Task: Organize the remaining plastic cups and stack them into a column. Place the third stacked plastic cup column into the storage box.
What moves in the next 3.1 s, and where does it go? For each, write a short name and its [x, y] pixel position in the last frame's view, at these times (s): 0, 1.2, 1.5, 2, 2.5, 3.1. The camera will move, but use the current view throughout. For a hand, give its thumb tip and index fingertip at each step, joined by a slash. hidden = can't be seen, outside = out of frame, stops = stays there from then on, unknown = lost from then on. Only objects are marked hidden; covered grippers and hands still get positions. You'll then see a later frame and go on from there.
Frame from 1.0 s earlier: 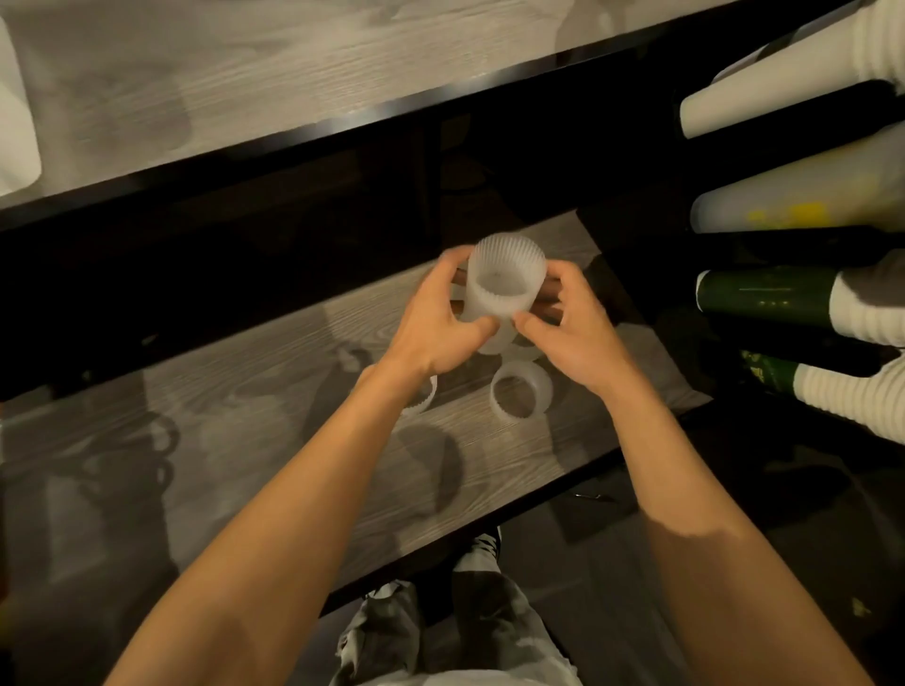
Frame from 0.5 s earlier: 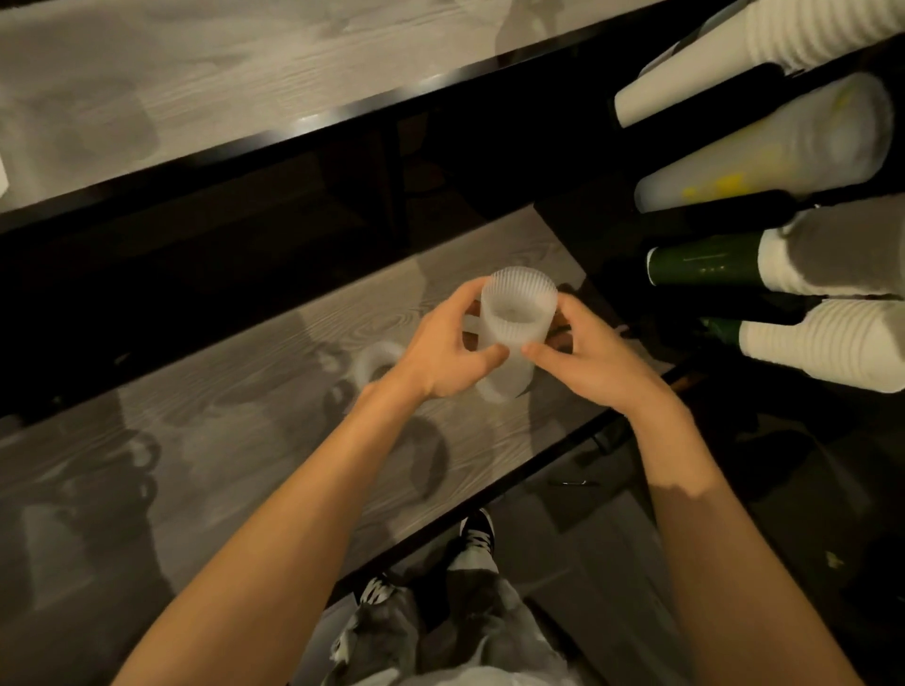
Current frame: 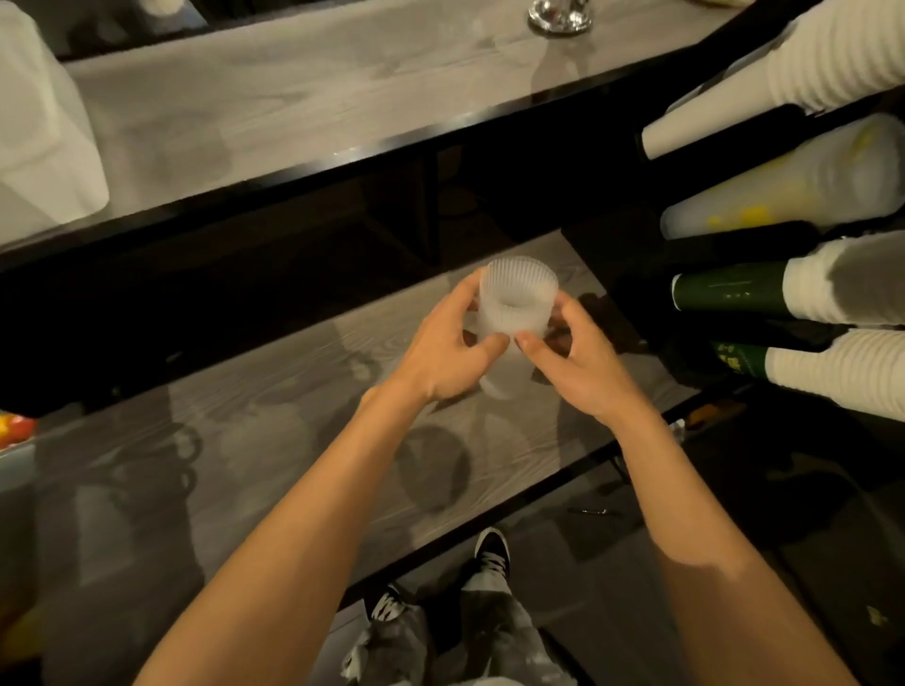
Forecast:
stack of translucent ribbed plastic cups: [515, 314] [345, 298] [174, 206] outside outside outside
left hand: [505, 337]/[502, 271] [347, 349]/[326, 279] [180, 239]/[130, 146] unknown
right hand: [516, 334]/[530, 288] [344, 351]/[351, 270] [179, 237]/[205, 132] outside outside outside

